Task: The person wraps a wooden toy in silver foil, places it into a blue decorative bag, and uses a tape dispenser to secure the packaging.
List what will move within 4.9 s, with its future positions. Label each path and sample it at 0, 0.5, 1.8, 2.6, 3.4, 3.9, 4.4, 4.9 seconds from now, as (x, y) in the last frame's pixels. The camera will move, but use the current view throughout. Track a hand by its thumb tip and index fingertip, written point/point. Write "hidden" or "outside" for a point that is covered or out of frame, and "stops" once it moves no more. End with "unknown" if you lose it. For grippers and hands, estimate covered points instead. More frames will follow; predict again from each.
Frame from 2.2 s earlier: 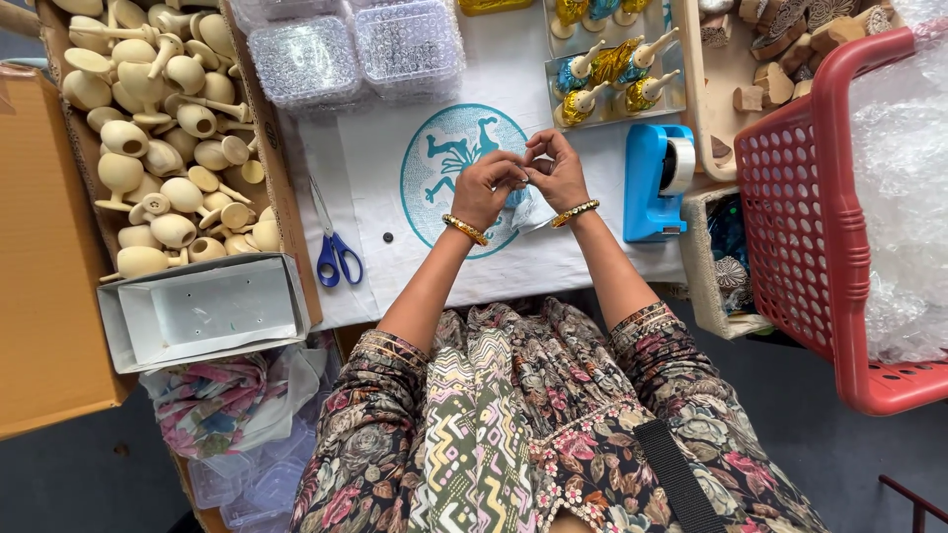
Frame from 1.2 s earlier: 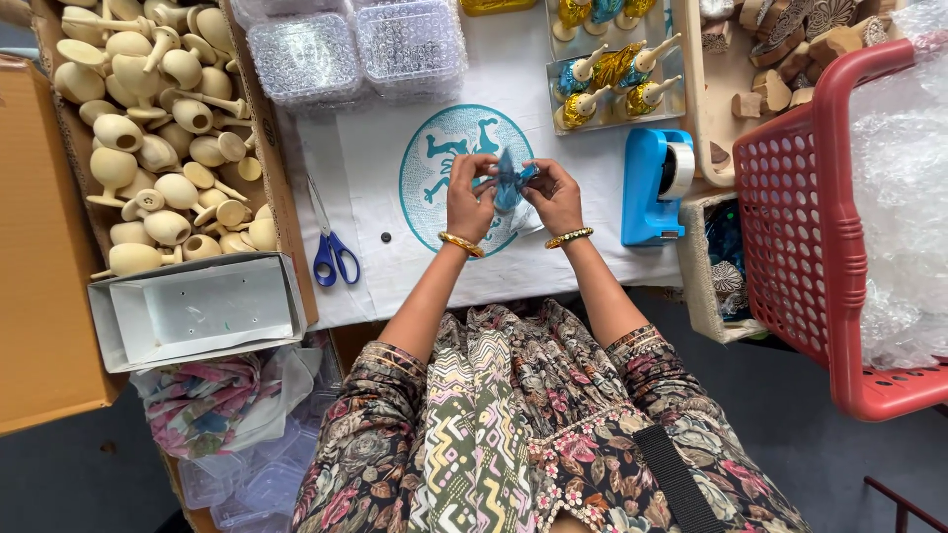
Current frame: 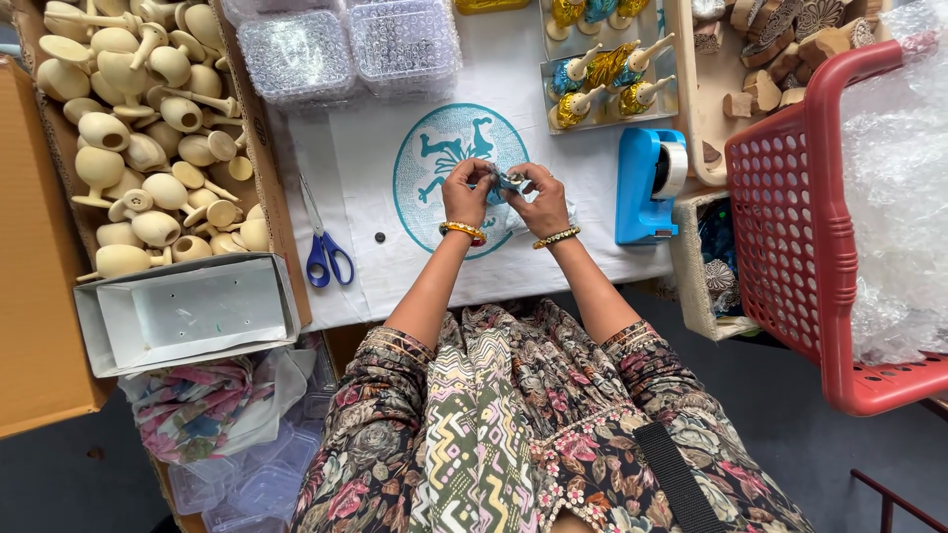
right hand: (503, 190)/(508, 176) (518, 200)/(512, 169) (522, 190)/(512, 152) (493, 187)/(502, 178) (509, 180)/(503, 156) (499, 165)/(508, 164) stops

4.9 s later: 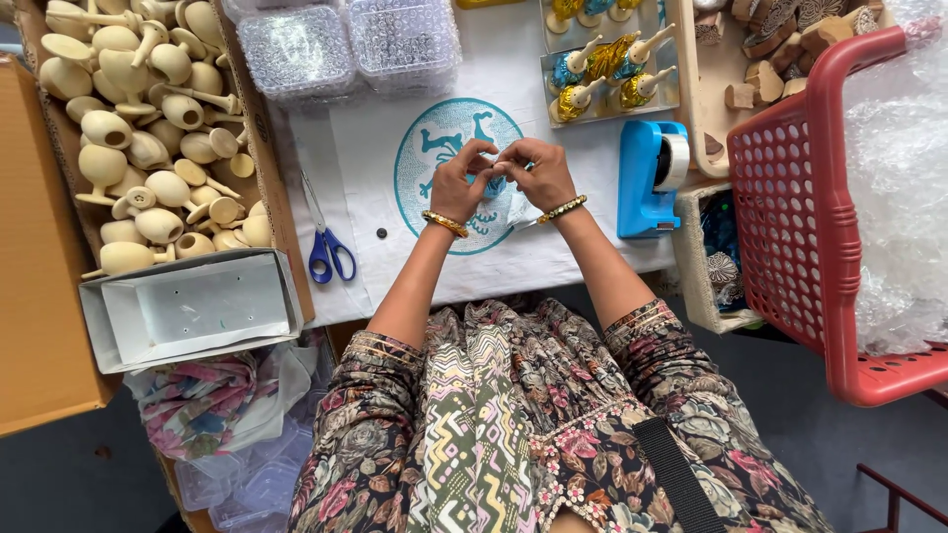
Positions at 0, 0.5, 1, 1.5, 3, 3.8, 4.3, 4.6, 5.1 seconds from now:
left hand: (495, 165)/(492, 150) (467, 194)/(489, 169) (490, 188)/(495, 165) (490, 176)/(499, 167) (486, 175)/(488, 159) (489, 161)/(494, 158) (490, 158)/(492, 161) (490, 158)/(491, 161) (493, 162)/(492, 151)
right hand: (497, 162)/(502, 163) (497, 170)/(505, 172) (495, 173)/(500, 173) (491, 198)/(501, 166) (496, 183)/(500, 166) (498, 181)/(509, 163) (500, 165)/(504, 158) (489, 177)/(495, 162) (496, 178)/(503, 149)

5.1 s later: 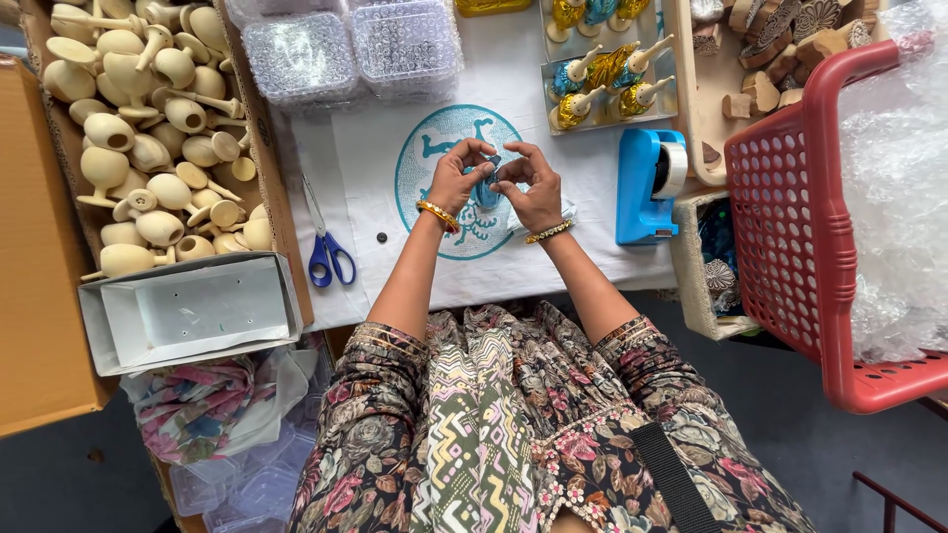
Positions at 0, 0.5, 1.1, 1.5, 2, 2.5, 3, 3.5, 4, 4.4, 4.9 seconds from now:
left hand: (494, 166)/(492, 155) (487, 172)/(493, 166) (488, 170)/(492, 170) (495, 167)/(493, 180) (500, 173)/(495, 170) (468, 194)/(477, 181) (477, 196)/(485, 159) (493, 176)/(500, 156) stops
right hand: (496, 181)/(503, 153) (494, 179)/(510, 166) (492, 182)/(504, 169) (490, 187)/(499, 177) (490, 187)/(501, 180) (499, 181)/(507, 175) (496, 182)/(507, 176) (504, 170)/(510, 155) (506, 166)/(506, 162) (505, 161)/(502, 158) (504, 170)/(499, 160)

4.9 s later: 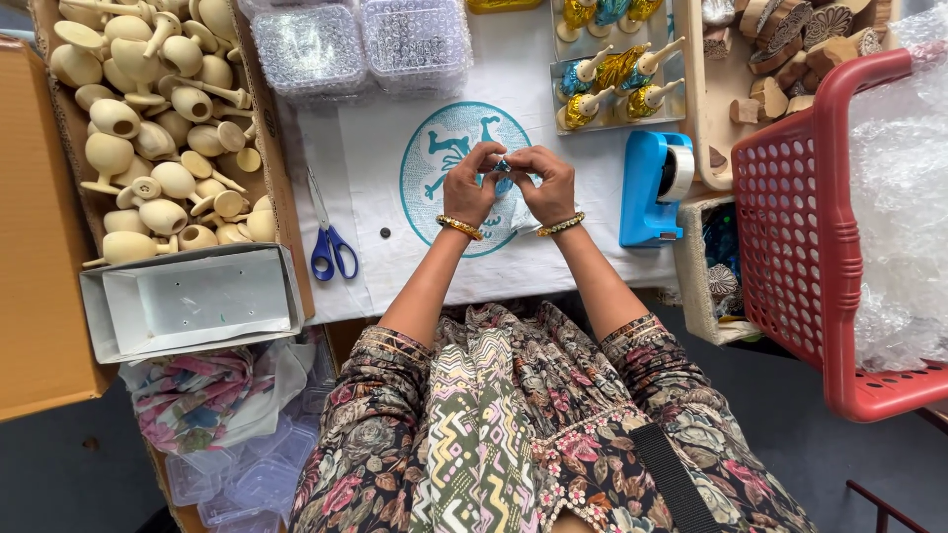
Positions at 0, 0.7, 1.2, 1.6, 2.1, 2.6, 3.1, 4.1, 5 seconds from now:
left hand: (497, 170)/(502, 149) (502, 170)/(503, 152) (505, 175)/(505, 163) (508, 175)/(504, 169) (503, 173)/(512, 166) (503, 171)/(506, 169) (508, 172)/(504, 168) (479, 142)/(483, 138) (494, 173)/(497, 169)

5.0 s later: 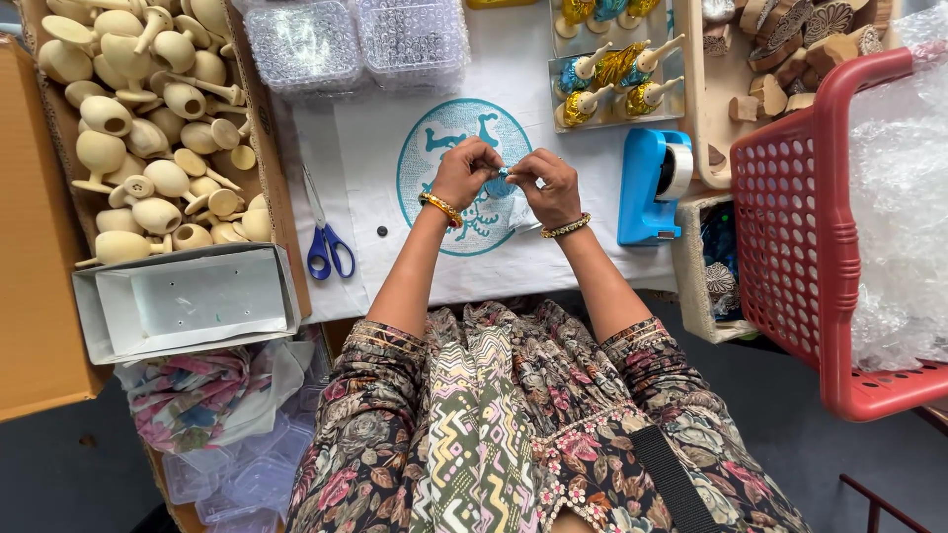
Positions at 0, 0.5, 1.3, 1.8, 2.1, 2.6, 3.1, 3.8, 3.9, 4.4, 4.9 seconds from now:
left hand: (496, 171)/(499, 166) (499, 177)/(495, 170) (508, 154)/(509, 133) (498, 171)/(500, 119) (509, 180)/(511, 139) (505, 180)/(509, 141) (506, 176)/(514, 158) (501, 163)/(511, 164) (503, 166)/(511, 165) (516, 178)/(506, 176) (510, 175)/(500, 175)
right hand: (507, 174)/(514, 171) (508, 175)/(513, 172) (508, 172)/(513, 167) (509, 173)/(516, 170) (510, 172)/(517, 158) (521, 167)/(514, 164) (514, 169)/(514, 165) (519, 171)/(520, 161) (516, 169)/(518, 163) (517, 170)/(522, 165) (615, 248)/(617, 245)

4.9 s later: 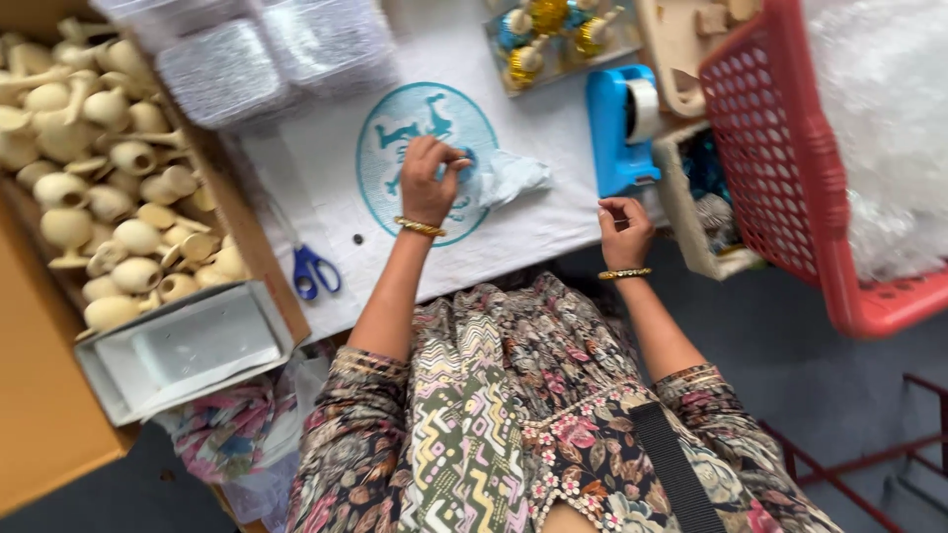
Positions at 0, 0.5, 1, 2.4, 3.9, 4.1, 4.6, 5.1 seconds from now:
strip of clear tape: hidden hidden (638, 163) (469, 157) (464, 157) (472, 159) hidden hidden
left hand: (468, 159)/(456, 162) (472, 158)/(460, 160) (465, 155)/(452, 158) (461, 159)/(460, 156) (466, 151)/(465, 155) (468, 154)/(466, 156) (467, 155)/(467, 157) (420, 161)/(424, 154)
right hand: (602, 207)/(604, 203) (655, 181)/(665, 168) (641, 173)/(641, 175) (478, 160)/(476, 157) (470, 155)/(481, 126) (472, 151)/(485, 150) (461, 164)/(468, 159) (466, 150)/(470, 150)

